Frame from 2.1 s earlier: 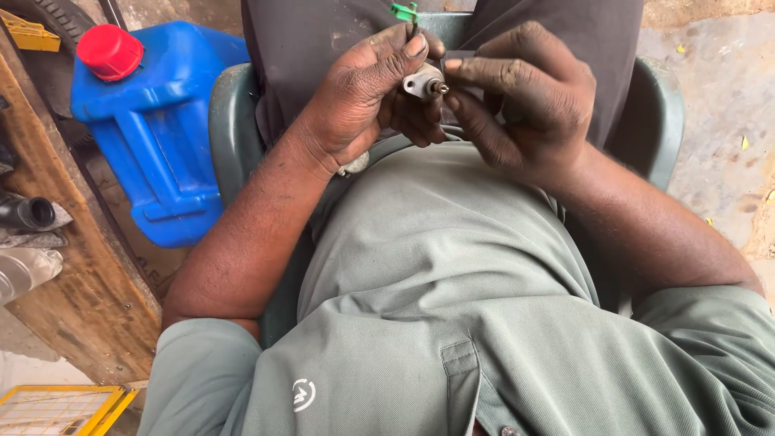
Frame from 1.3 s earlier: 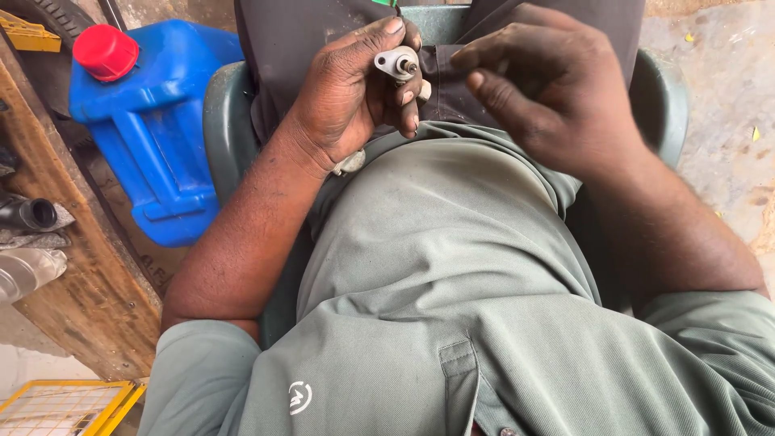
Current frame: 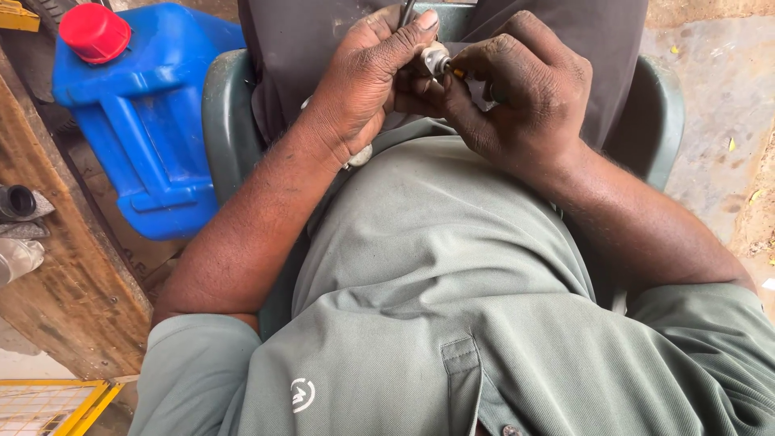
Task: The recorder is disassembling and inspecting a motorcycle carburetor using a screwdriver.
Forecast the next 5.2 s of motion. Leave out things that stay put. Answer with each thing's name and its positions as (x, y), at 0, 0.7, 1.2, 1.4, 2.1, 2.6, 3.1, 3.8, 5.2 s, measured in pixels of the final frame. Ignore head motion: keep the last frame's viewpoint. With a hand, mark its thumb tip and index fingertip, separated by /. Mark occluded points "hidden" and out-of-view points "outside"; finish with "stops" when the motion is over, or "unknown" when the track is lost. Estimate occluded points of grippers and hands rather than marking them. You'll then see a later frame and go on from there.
metal auto-choke valve with green connector: (432, 57) (416, 45) (422, 52) (414, 53) (461, 40) (473, 42) (480, 40) (481, 41) (428, 30)
left hand: (424, 19)/(434, 38) (401, 19)/(420, 24) (407, 30)/(416, 26) (403, 33)/(407, 29) (463, 18)/(462, 37) (477, 26)/(476, 38) (483, 23)/(481, 35) (484, 24)/(484, 35) (422, 6)/(426, 8)
right hand: (451, 77)/(463, 65) (450, 62)/(457, 47) (443, 60)/(447, 49) (434, 63)/(439, 52) (488, 64)/(493, 51) (496, 67)/(501, 57) (507, 64)/(510, 53) (500, 65)/(509, 56) (448, 39)/(456, 22)

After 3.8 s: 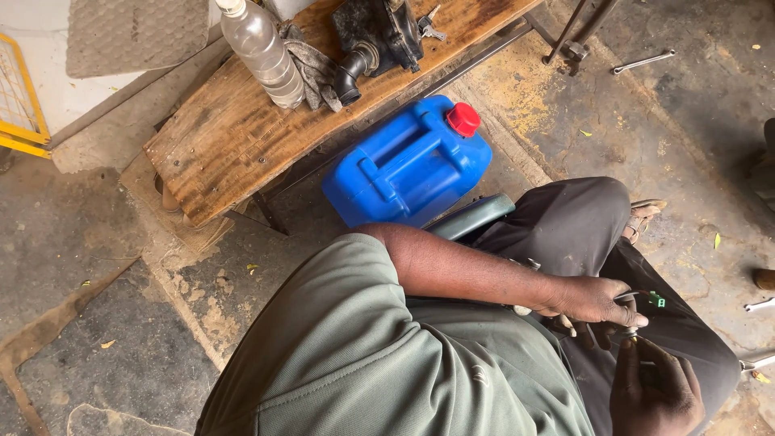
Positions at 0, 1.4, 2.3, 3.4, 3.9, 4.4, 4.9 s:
metal auto-choke valve with green connector: (630, 325) (629, 293) (635, 291) (633, 286) (639, 265) (634, 235) (628, 207)
thin screwdriver with green handle: hidden hidden (701, 386) (696, 389) (675, 426) (673, 426) (678, 417)
left hand: (647, 321)/(627, 323) (641, 284)/(632, 284) (643, 279)/(634, 282) (642, 273)/(635, 275) (644, 253)/(634, 264) (638, 202)/(620, 211) (635, 195)/(624, 200)
right hand: (628, 345)/(636, 348) (635, 308)/(650, 307) (638, 306)/(651, 309) (632, 306)/(649, 308) (639, 322)/(638, 316) (630, 320)/(631, 317) (632, 313)/(635, 311)

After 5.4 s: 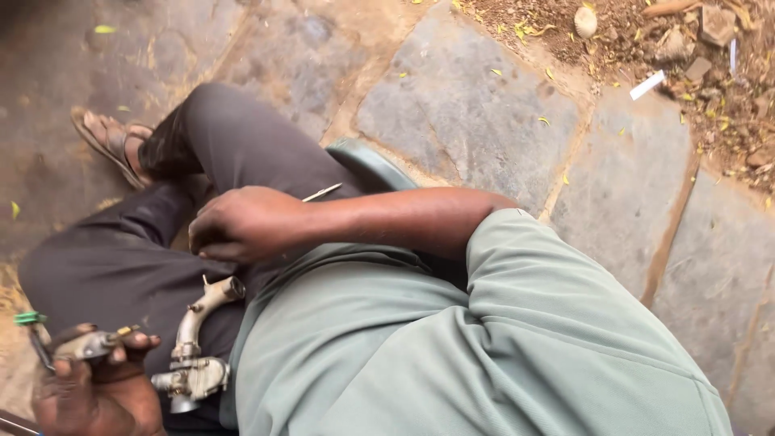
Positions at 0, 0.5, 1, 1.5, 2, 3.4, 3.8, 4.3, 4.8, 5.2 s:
metal auto-choke valve with green connector: (87, 346) (173, 324) (178, 309) (195, 289) (191, 214) (194, 223) (197, 227) (198, 223) (202, 221) (208, 221)
carburetor with curved intake pipe: (190, 357) (190, 357) (190, 357) (190, 357) (214, 350) (167, 354) (129, 367) (161, 354) (171, 348) (153, 326)
thin screwdriver with green handle: (320, 194) hidden hidden hidden (288, 218) (309, 220) (309, 223) (305, 221) stops
left hand: (75, 368)/(97, 346) (162, 329)/(162, 310) (176, 319)/(143, 278) (188, 312)/(147, 269) (203, 355)/(178, 357) (204, 367)/(143, 377) (174, 358)/(109, 398) (203, 342)/(130, 317) (223, 360)/(171, 316) (185, 314)/(126, 322)
right hand: (209, 255)/(201, 249) (200, 278)/(198, 275) (182, 316)/(172, 309) (190, 297)/(179, 281) (186, 218)/(186, 206) (190, 229)/(184, 213) (192, 234)/(189, 217) (197, 233)/(192, 217) (197, 229)/(195, 216) (202, 228)/(201, 215)

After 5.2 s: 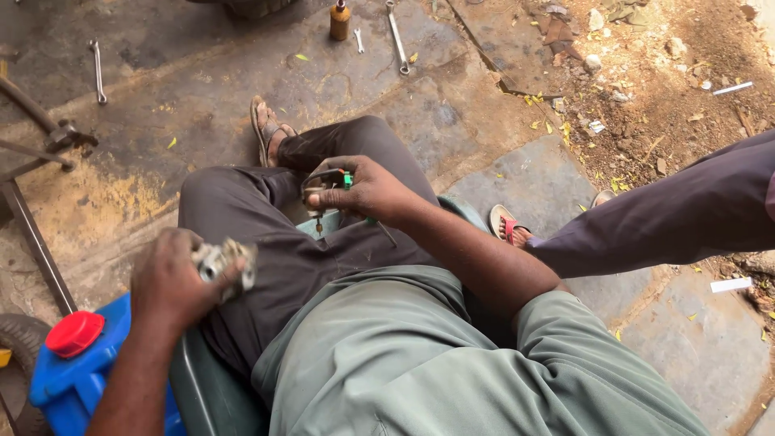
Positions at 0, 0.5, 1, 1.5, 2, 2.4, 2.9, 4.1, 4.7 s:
metal auto-choke valve with green connector: (314, 197) (321, 168) (288, 192) (263, 201) (269, 202) (269, 204) (267, 196) (264, 167) (264, 167)
carburetor with curved intake pipe: (223, 263) (223, 227) (237, 219) (242, 219) (243, 218) (239, 219) (232, 210) (241, 212) (246, 217)
thin screwdriver with green handle: (383, 229) (374, 209) (345, 223) (321, 236) hidden hidden hidden (326, 226) (326, 223)
left hand: (248, 265)/(200, 250) (262, 237)/(205, 203) (258, 229)/(228, 199) (256, 226)/(234, 200) (256, 219)/(239, 203) (258, 216)/(237, 202) (252, 205)/(222, 201) (245, 200)/(228, 199) (250, 202)/(232, 198)
right hand: (309, 200)/(309, 190) (318, 171)/(321, 160) (284, 197)/(289, 177) (260, 208)/(262, 183) (271, 212)/(264, 184) (270, 215)/(262, 187) (266, 206)/(271, 182) (258, 174)/(263, 153) (254, 169)/(266, 153)

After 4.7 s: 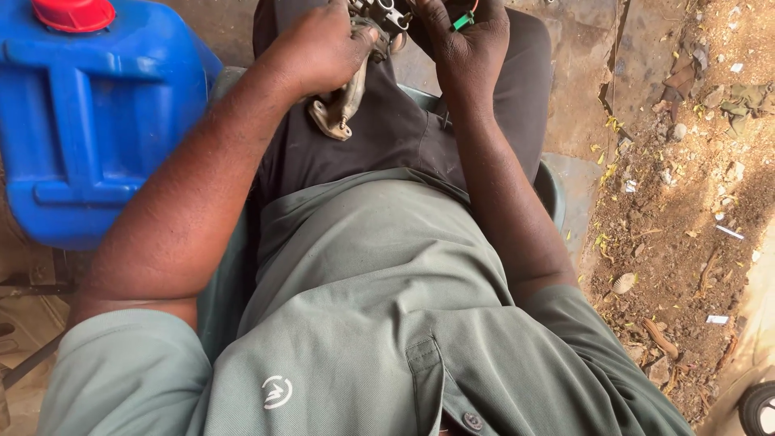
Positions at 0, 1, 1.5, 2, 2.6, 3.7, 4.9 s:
metal auto-choke valve with green connector: (434, 6) (422, 2) (416, 14) outside outside (418, 1) (413, 6)
carburetor with curved intake pipe: (363, 46) (368, 41) (362, 39) (365, 25) (349, 31) (373, 28) (364, 34)
left hand: (371, 31)/(341, 7) (374, 28)/(355, 7) (374, 35)/(350, 6) (377, 7)/(381, 10) outside/(356, 11) (385, 11)/outside (382, 11)/(367, 1)
right hand: outside (417, 4)/outside (402, 15)/(433, 7) outside outside outside (422, 1)/outside

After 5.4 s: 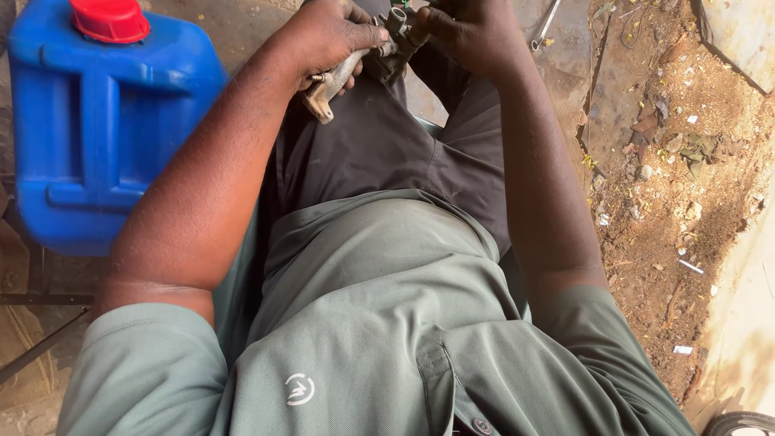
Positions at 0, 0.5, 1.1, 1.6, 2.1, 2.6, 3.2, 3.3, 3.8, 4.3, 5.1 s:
metal auto-choke valve with green connector: (420, 24) (417, 24) (431, 13) (422, 19) (418, 25) (420, 24) (411, 26) (411, 28) (406, 32) (396, 29) (396, 33)
carburetor with curved intake pipe: (369, 55) (367, 55) (365, 49) (365, 47) (363, 48) (362, 46) (360, 46) (358, 47) (356, 47) (342, 55) (342, 57)
left hand: (384, 33)/(375, 29) (385, 33)/(375, 27) (387, 30)/(376, 28) (386, 26)/(377, 30) (386, 29)/(377, 35) (385, 24)/(376, 34) (380, 26)/(371, 30) (379, 25)/(369, 29) (378, 29)/(371, 35) (368, 28)/(360, 31) (361, 33)/(357, 41)
right hand: (418, 15)/(422, 18) (414, 13)/(419, 15) (436, 2)/(429, 14) (426, 14)/(435, 4) (427, 21)/outside (426, 19)/outside (419, 26)/(429, 14) (417, 25)/(424, 11) (415, 28)/(422, 11) (397, 37)/(409, 15) (385, 42)/(382, 19)

